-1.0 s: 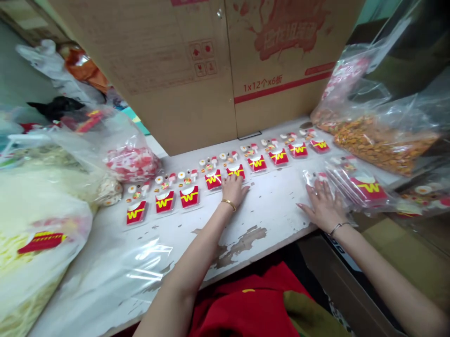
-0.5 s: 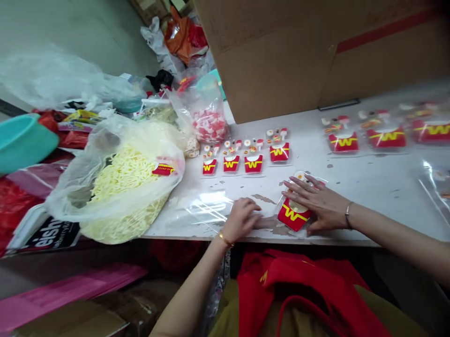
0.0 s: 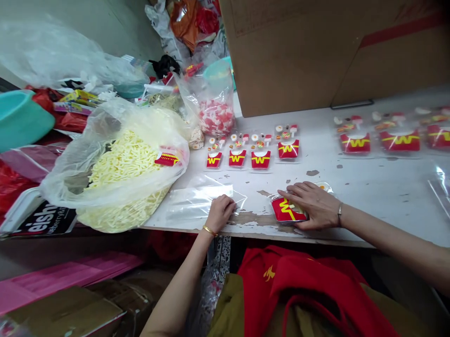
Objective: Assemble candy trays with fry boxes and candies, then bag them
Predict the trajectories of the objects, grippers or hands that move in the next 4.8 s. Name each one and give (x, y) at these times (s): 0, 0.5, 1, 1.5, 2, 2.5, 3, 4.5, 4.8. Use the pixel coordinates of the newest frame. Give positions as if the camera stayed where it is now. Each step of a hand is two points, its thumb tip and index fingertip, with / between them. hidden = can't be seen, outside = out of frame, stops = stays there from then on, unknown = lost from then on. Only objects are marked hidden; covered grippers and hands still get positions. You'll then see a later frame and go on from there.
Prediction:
candy tray with red fry box: (299, 205) (302, 217) (300, 217) (303, 212) (315, 210) (295, 214) (322, 214) (416, 213) (416, 213)
candy tray with red fry box: (288, 143) (288, 143) (288, 143) (288, 143) (288, 143) (288, 143) (288, 143) (293, 208) (289, 207)
clear plastic sleeve: (211, 201) (247, 192) (257, 191) (250, 200) (274, 209) (284, 220) (324, 218) (415, 212) (415, 212)
clear plastic sleeve: hidden hidden hidden hidden hidden hidden hidden (199, 200) (209, 200)
left hand: (237, 204)/(236, 207) (278, 211)/(277, 208) (265, 214)/(266, 210) (283, 226)/(281, 230) (291, 216)/(297, 204) (332, 203)/(325, 201) (335, 162)/(327, 167) (230, 198)/(226, 195) (233, 197)/(233, 201)
right hand: (296, 223)/(279, 193) (296, 234)/(281, 200) (292, 233)/(284, 200) (287, 223)/(288, 192) (333, 220)/(366, 196) (343, 209)/(329, 200) (340, 189)/(354, 175) (298, 232)/(273, 196) (288, 225)/(273, 193)

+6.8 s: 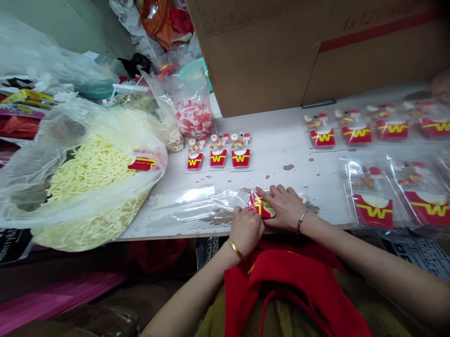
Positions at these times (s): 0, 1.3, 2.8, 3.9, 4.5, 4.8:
candy tray with red fry box: (274, 204) (259, 221) (422, 194) stops
candy tray with red fry box: (240, 152) (240, 152) (271, 202) (270, 207) (276, 204) (273, 201)
clear plastic sleeve: (225, 205) (258, 223) (421, 192) stops
clear plastic sleeve: hidden hidden hidden (208, 196) (225, 188) (216, 201)
left hand: (261, 220)/(258, 224) (289, 178)/(283, 181) (246, 211)/(244, 205) (248, 208)/(245, 201) (242, 213)/(240, 218) (257, 218)/(255, 220)
right hand: (261, 220)/(258, 188) (286, 186)/(288, 191) (276, 222)/(253, 191) (263, 232)/(248, 194) (257, 221)/(257, 190) (258, 215)/(256, 186)

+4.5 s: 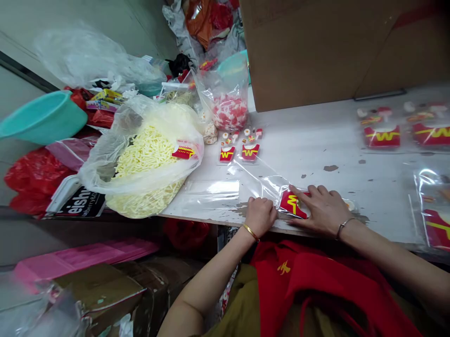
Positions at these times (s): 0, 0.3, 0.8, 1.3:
candy tray with red fry box: (309, 204) (307, 201) (311, 195) (291, 208)
clear plastic sleeve: (257, 180) (248, 192) (277, 197) (291, 209)
left hand: (273, 207)/(270, 211) (290, 214)/(287, 216) (291, 203)/(288, 196) (339, 179)/(330, 182)
right hand: (290, 218)/(292, 186) (290, 212)/(291, 182) (328, 209)/(353, 187) (329, 192)/(328, 193)

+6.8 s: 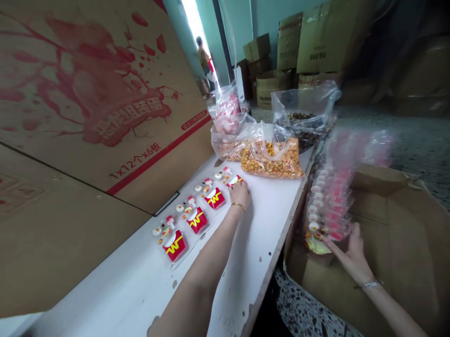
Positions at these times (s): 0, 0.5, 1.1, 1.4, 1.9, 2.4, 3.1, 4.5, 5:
candy tray with red fry box: (231, 180) (213, 328) outside outside hidden outside outside outside outside
left hand: (250, 192)/(250, 188) outside outside outside outside outside outside outside outside
right hand: (330, 240)/(366, 223) outside/(210, 331) outside outside outside outside outside outside outside

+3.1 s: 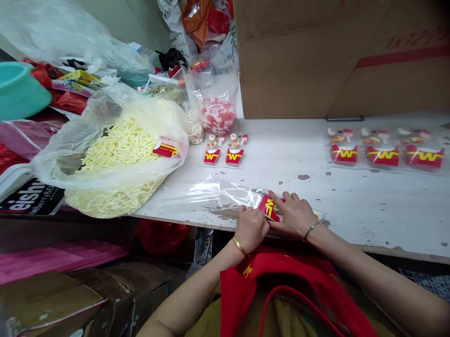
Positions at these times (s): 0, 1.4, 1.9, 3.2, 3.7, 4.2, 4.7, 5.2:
candy tray with red fry box: (283, 209) (287, 212) (279, 212) outside outside hidden hidden hidden
candy tray with red fry box: (422, 150) (422, 150) (422, 150) (414, 142) (353, 167) (289, 199) (276, 207) (276, 217)
candy tray with red fry box: (380, 149) (380, 149) (380, 149) (373, 139) (323, 151) (303, 163) stops
clear plastic sleeve: (236, 198) (265, 211) (268, 214) outside outside hidden hidden hidden
clear plastic sleeve: hidden hidden hidden hidden hidden (192, 192) (204, 198) (224, 190)
left hand: (264, 220)/(263, 223) (263, 220)/(264, 211) (282, 207)/(278, 206) (413, 167)/(420, 155) (334, 177)/(355, 166) (227, 186)/(226, 186) (228, 201)/(228, 204) (251, 206)/(250, 209)
right hand: (271, 218)/(271, 191) (311, 214)/(315, 206) (307, 214)/(306, 207) outside (355, 182)/(351, 184) (267, 226)/(262, 210) (271, 222)/(261, 192) (270, 237)/(257, 200)

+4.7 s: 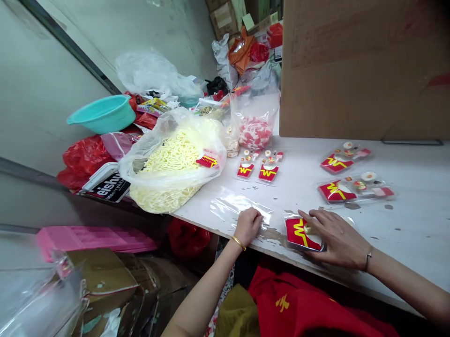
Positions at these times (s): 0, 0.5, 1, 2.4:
candy tray with red fry box: (316, 232) (316, 244) (315, 239) (298, 247)
clear plastic sleeve: (240, 208) (263, 204) (272, 204) (295, 251)
left hand: (261, 215)/(261, 219) (288, 226)/(286, 229) (275, 228)/(274, 226) (330, 232)/(323, 229)
right hand: (311, 249)/(300, 212) (309, 266)/(295, 220) (301, 256)/(295, 217) (336, 232)/(324, 226)

